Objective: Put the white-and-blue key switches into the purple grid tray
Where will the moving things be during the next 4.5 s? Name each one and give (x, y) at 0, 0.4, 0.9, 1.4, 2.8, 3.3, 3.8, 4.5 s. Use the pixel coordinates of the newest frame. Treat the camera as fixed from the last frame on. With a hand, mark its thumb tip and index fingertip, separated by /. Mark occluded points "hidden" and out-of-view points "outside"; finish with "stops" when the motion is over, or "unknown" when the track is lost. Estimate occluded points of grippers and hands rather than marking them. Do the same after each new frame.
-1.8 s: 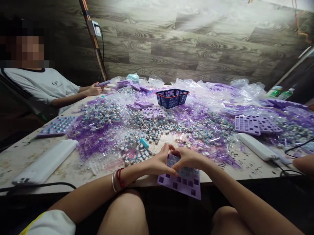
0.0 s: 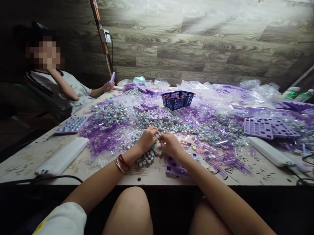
left hand: (157, 136)/(159, 135) (162, 141)/(164, 141) (163, 142)/(165, 143) (163, 144)/(165, 144) (161, 143)/(170, 132) (160, 142)/(169, 132) (158, 142)/(169, 134) (158, 143)/(167, 139)
right hand: (164, 141)/(160, 142) (174, 154)/(169, 153) (175, 159)/(169, 162) (175, 158)/(169, 161) (178, 162)/(171, 161) (184, 159)/(178, 158) (188, 164)/(182, 164) (189, 163)/(181, 161)

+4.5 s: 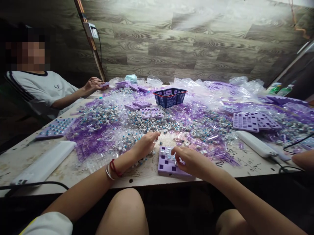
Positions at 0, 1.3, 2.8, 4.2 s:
left hand: (150, 142)/(159, 138) (171, 155)/(168, 145) (170, 166)/(167, 158) (169, 163)/(170, 166)
right hand: (181, 161)/(174, 159) (171, 152)/(169, 152) (181, 163)/(176, 160) (182, 158)/(180, 157)

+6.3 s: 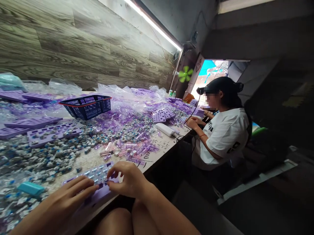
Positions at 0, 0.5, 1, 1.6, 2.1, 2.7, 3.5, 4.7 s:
right hand: (107, 184)/(106, 181) (107, 186)/(106, 182) (109, 186)/(107, 183) (110, 185)/(107, 185) (111, 184)/(108, 185) (112, 185)/(108, 186) (112, 186)/(108, 186) (110, 188)/(106, 189)

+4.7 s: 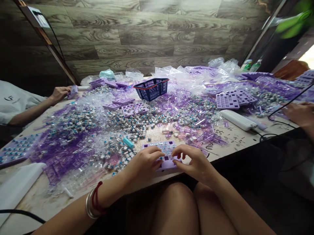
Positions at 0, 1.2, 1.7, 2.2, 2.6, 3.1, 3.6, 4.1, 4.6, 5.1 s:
left hand: (161, 159)/(165, 158) (162, 159)/(161, 159) (161, 159)/(162, 160) (163, 160)/(161, 156) (162, 158)/(160, 154) (159, 159)/(158, 158) (162, 160)/(158, 160) (164, 158)/(159, 162) (162, 158)/(156, 166) (160, 162)/(156, 168)
right hand: (176, 159)/(173, 159) (177, 159)/(175, 158) (178, 160)/(174, 159) (175, 160)/(172, 159) (168, 159)/(164, 157) (167, 159)/(162, 159) (165, 160)/(164, 164) (166, 158)/(163, 165) (166, 158)/(167, 166) (166, 158)/(165, 164)

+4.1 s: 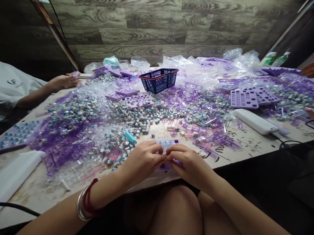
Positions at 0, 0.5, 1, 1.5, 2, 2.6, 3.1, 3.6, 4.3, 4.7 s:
white-and-blue key switch: hidden hidden hidden hidden hidden (154, 132) (174, 130) (179, 154) (171, 159) (170, 157)
left hand: (168, 159)/(162, 161) (165, 157)/(158, 165) (163, 161)/(158, 168) (157, 161)/(154, 166) (140, 133)/(142, 124) (130, 126)/(130, 124) (124, 126)/(126, 127) (130, 127)/(135, 126) (130, 125)/(133, 124) (135, 128)/(136, 126)
right hand: (170, 159)/(167, 166) (170, 159)/(171, 168) (170, 158)/(168, 164) (164, 159)/(161, 165) (160, 133)/(154, 130) (155, 135)/(151, 134) (175, 131)/(174, 129) (179, 157)/(177, 155) (173, 159)/(171, 162) (172, 156)/(170, 160)

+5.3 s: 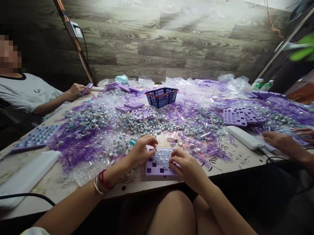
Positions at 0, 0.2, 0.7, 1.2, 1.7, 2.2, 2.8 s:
left hand: (155, 148)/(158, 145) (157, 151)/(160, 148) (162, 158)/(166, 156) (165, 159)/(166, 160) (170, 164)/(167, 158) (169, 165)/(170, 163) (171, 165)/(170, 166)
right hand: (172, 163)/(169, 165) (171, 163)/(169, 166) (172, 162)/(169, 166) (171, 161)/(167, 158) (173, 163)/(171, 162) (173, 164)/(169, 164) (173, 164)/(169, 166)

